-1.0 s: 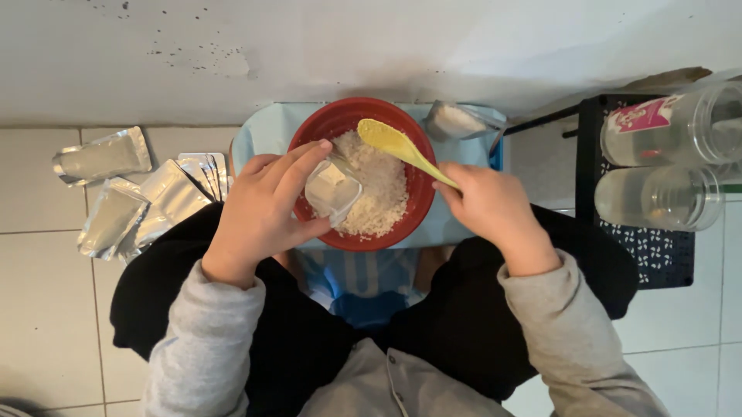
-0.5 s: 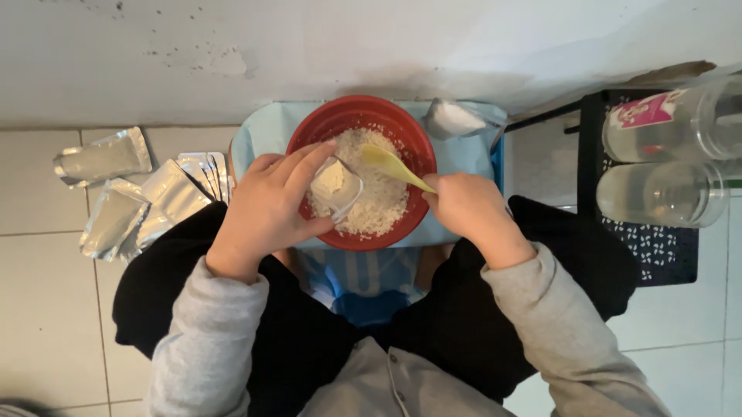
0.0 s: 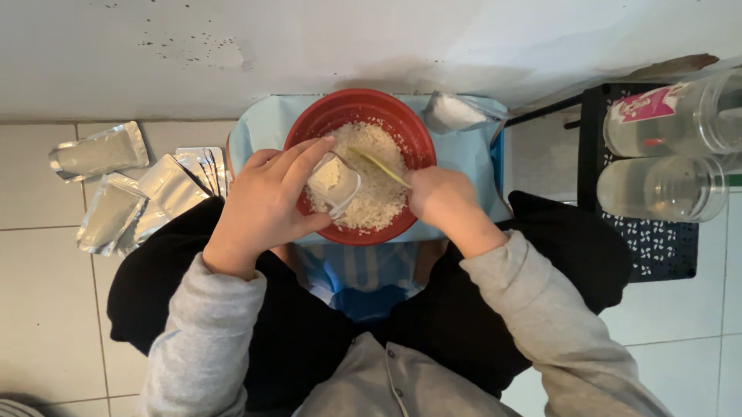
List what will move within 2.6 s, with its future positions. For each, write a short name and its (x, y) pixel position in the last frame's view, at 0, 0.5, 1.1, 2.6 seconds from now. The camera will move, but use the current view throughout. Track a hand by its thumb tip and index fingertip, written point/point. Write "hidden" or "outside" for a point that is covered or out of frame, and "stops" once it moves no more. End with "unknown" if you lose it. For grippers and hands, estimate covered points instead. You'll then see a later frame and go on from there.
yellow plastic spoon: (373, 162) (376, 131) (389, 139) (410, 160)
right hand: (409, 189)/(412, 196) (412, 170)/(421, 171) (427, 171)/(431, 171) (445, 183)/(445, 189)

